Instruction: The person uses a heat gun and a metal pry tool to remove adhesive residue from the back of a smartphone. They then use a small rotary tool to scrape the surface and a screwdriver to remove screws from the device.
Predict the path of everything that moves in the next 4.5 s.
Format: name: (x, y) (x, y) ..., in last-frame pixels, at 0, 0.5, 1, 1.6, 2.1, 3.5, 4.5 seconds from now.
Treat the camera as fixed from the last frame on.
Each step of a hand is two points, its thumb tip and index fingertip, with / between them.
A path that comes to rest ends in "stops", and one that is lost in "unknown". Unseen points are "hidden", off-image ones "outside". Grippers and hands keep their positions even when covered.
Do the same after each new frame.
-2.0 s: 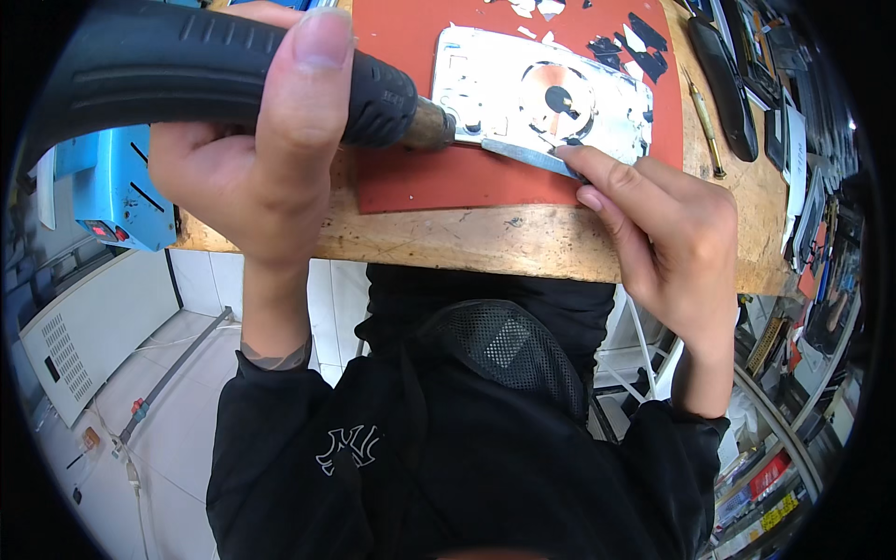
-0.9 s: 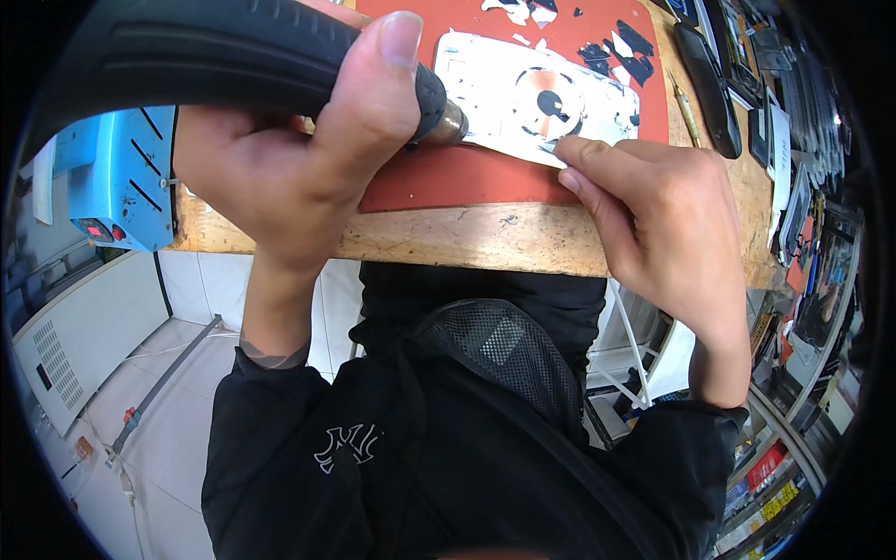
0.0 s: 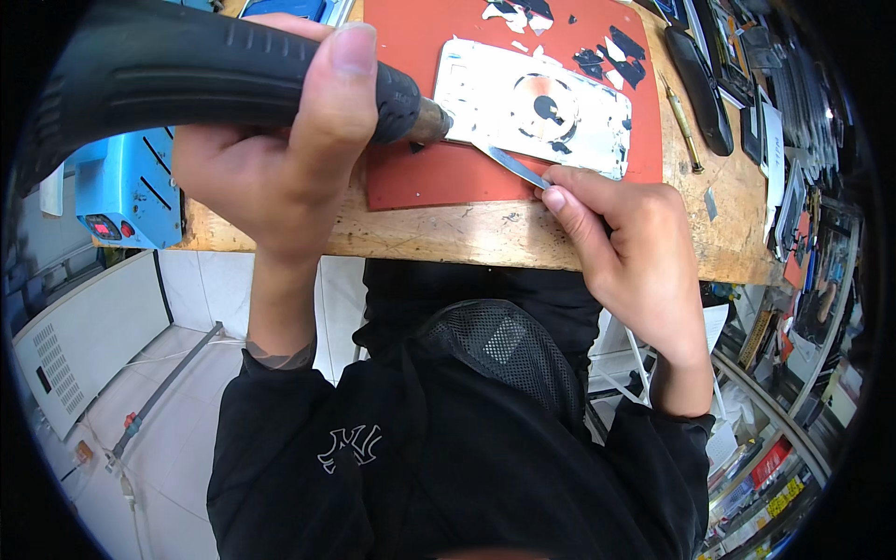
black heat gun: (252, 76) (247, 72) (242, 66) (247, 48) (242, 48) (238, 47) (232, 51)
metal pry blade with black handle: (543, 185) (546, 181) (547, 193) (529, 195) (522, 195) (513, 192) (513, 192)
left hand: (336, 32)/(312, 31) (328, 34)/(306, 33) (325, 26)/(304, 30) (335, 23)/(319, 27) (335, 19)/(321, 30) (326, 10)/(307, 23) (343, 16)/(316, 22)
right hand: (554, 195)/(552, 179) (557, 186)/(553, 185) (544, 210)/(549, 171) (526, 213)/(536, 179) (510, 206)/(543, 215) (512, 200)/(541, 221) (513, 198)/(546, 222)

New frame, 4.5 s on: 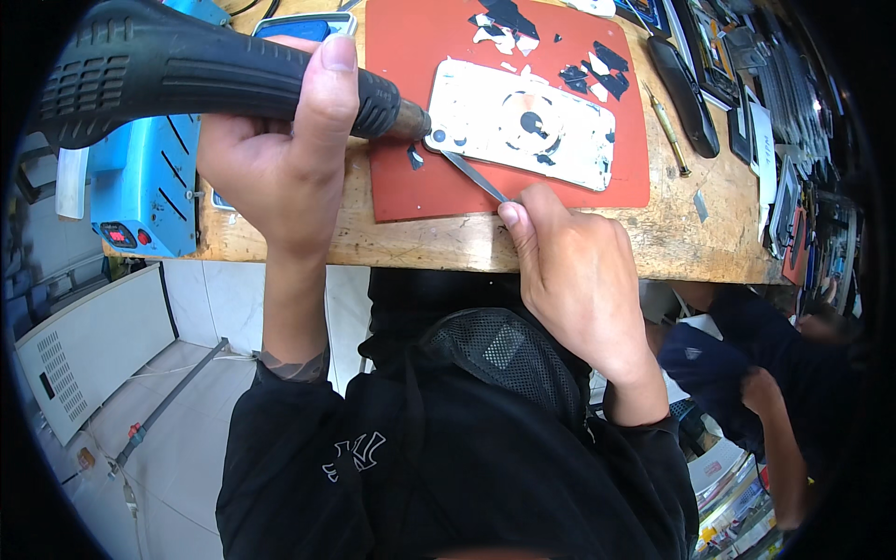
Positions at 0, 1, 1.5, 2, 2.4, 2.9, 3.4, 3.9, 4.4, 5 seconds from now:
black heat gun: (249, 76) (231, 93) (178, 93) (103, 131) (92, 121) (81, 128) (175, 61) (261, 33) (296, 40) (280, 37)
metal pry blade with black handle: (507, 203) (463, 189) (417, 172) (404, 177) (393, 181) (378, 187) (448, 199) (523, 214) (515, 204) (498, 191)
left hand: (348, 46)/(323, 51) (266, 58)/(267, 64) (199, 57)/(212, 64) (113, 65)/(120, 83) (103, 42)/(107, 68) (111, 86)/(130, 101) (198, 23)/(212, 36) outside/(298, 10) (354, 4)/(337, 18) (335, 9)/(312, 28)
right hand: (506, 209)/(539, 231) (463, 205)/(487, 213) (436, 210)/(448, 190) (353, 176)/(356, 168) (342, 184)/(338, 171) (384, 197)/(401, 180) (496, 213)/(499, 182) (529, 234)/(529, 206) (534, 225)/(522, 199) (522, 227)/(505, 188)

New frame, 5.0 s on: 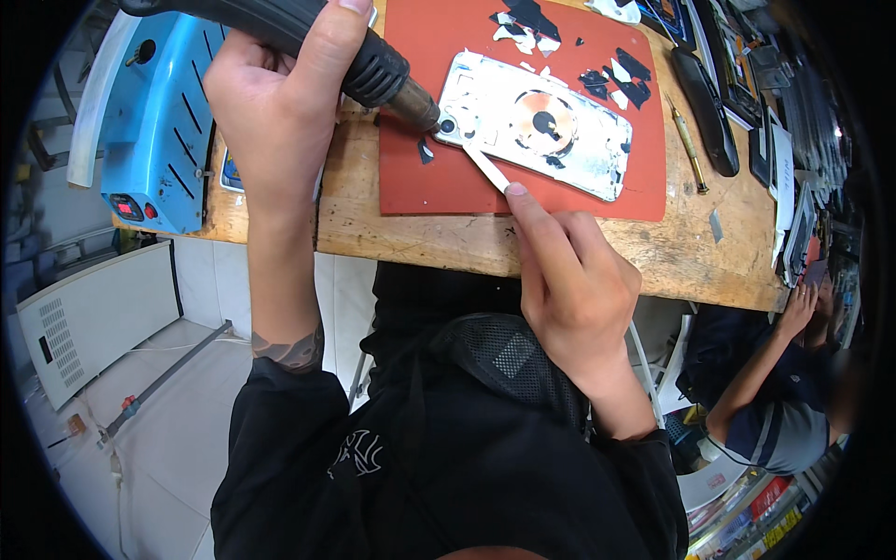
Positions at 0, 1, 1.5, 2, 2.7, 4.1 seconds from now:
black heat gun: (297, 22) (286, 25) stops
left hand: outside/(331, 16) outside/(320, 2) outside/(313, 12) outside/(319, 5) stops
right hand: (532, 232)/(516, 190) (521, 221)/(514, 188) (528, 218)/(516, 190) (528, 213)/(517, 185) (513, 221)/(503, 183) (514, 217)/(506, 182)

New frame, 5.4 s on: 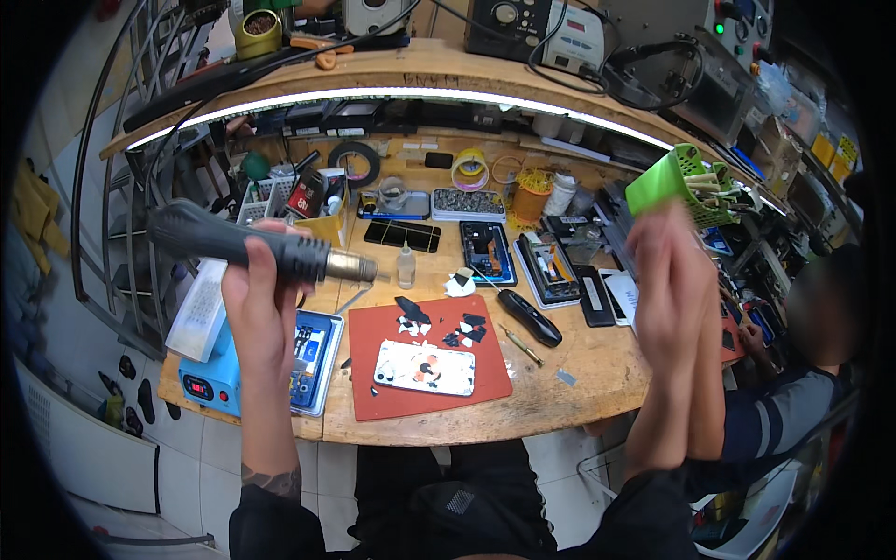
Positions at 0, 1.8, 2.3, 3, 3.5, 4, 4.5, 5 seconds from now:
metal pry blade with black handle: hidden hidden (563, 393) (412, 409) stops
gold precision screwdriver: (521, 346) (521, 346) (528, 347) (332, 340) (350, 344) stops
left hand: (248, 234)/(277, 224) (368, 309)/(367, 303) (515, 347)/(518, 336) (336, 346)/(335, 335) (356, 353)/(357, 343) stops
right hand: (631, 233)/(627, 241) (616, 199)/(636, 189) (563, 396)/(558, 391) (426, 425)/(414, 405) (423, 424)/(412, 402) (423, 423)/(412, 401) (422, 422)/(412, 397) (427, 421)/(420, 406)

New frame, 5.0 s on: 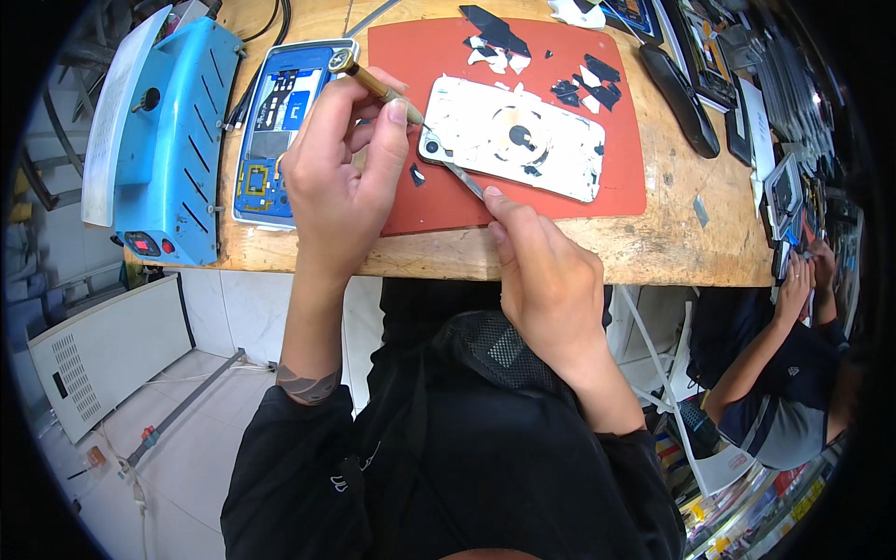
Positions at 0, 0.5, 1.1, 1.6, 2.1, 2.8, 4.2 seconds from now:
gold precision screwdriver: (381, 91) (412, 87) (450, 88) (466, 81) (471, 79) (425, 71) (356, 68)
left hand: (396, 108)/(391, 92) (396, 99)/(394, 75) (413, 104)/(411, 82) (423, 92)/(420, 74) (426, 90)/(423, 72) (398, 88)/(396, 72) (345, 84)/(352, 65)
right hand: (504, 232)/(497, 205) (496, 233)/(488, 202) (489, 231)/(484, 199) (491, 231)/(485, 199) (493, 231)/(486, 199) (491, 234)/(484, 193) (493, 225)/(487, 188)

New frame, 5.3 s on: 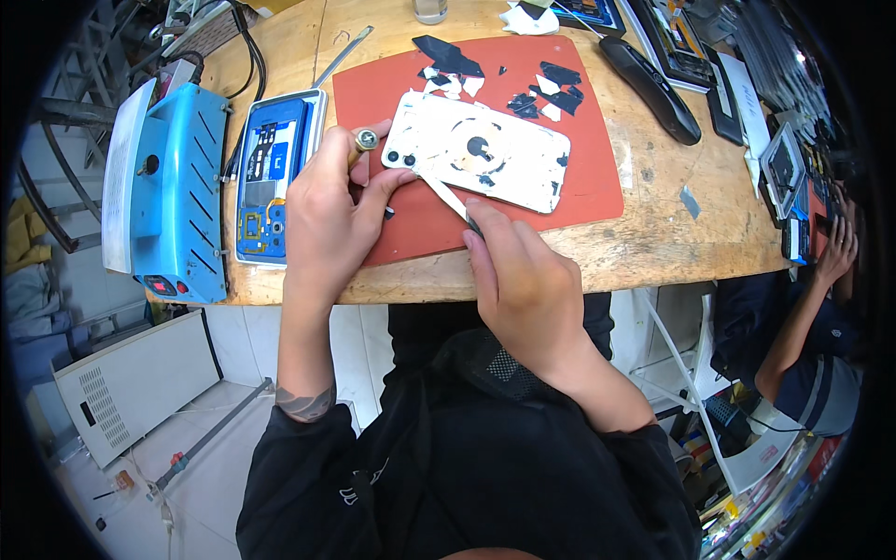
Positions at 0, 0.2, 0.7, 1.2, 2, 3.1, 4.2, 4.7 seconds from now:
metal pry blade with black handle: (469, 221) (467, 219) (469, 214) (468, 215) (482, 210) (494, 187) (495, 199) (497, 197)
gold precision screwdriver: (353, 154) (370, 159) (374, 160) (373, 159) (361, 135) (344, 112) (304, 90) (226, 62)
black glass piece with camera cutouts: hidden hidden hidden hidden (419, 142) (415, 125) (384, 88) (277, 48)
left hand: (405, 174)/(374, 156) (404, 170)/(379, 153) (401, 165)/(376, 161) (398, 164)/(377, 155) (389, 145)/(360, 156) (396, 119)/(352, 146) (361, 87)/(317, 119) (262, 53)/(235, 90)
right hand: (468, 239)/(474, 205) (465, 234)/(471, 203) (466, 228)/(472, 204) (469, 230)/(471, 207) (476, 221)/(486, 209) (500, 208)/(500, 184) stops

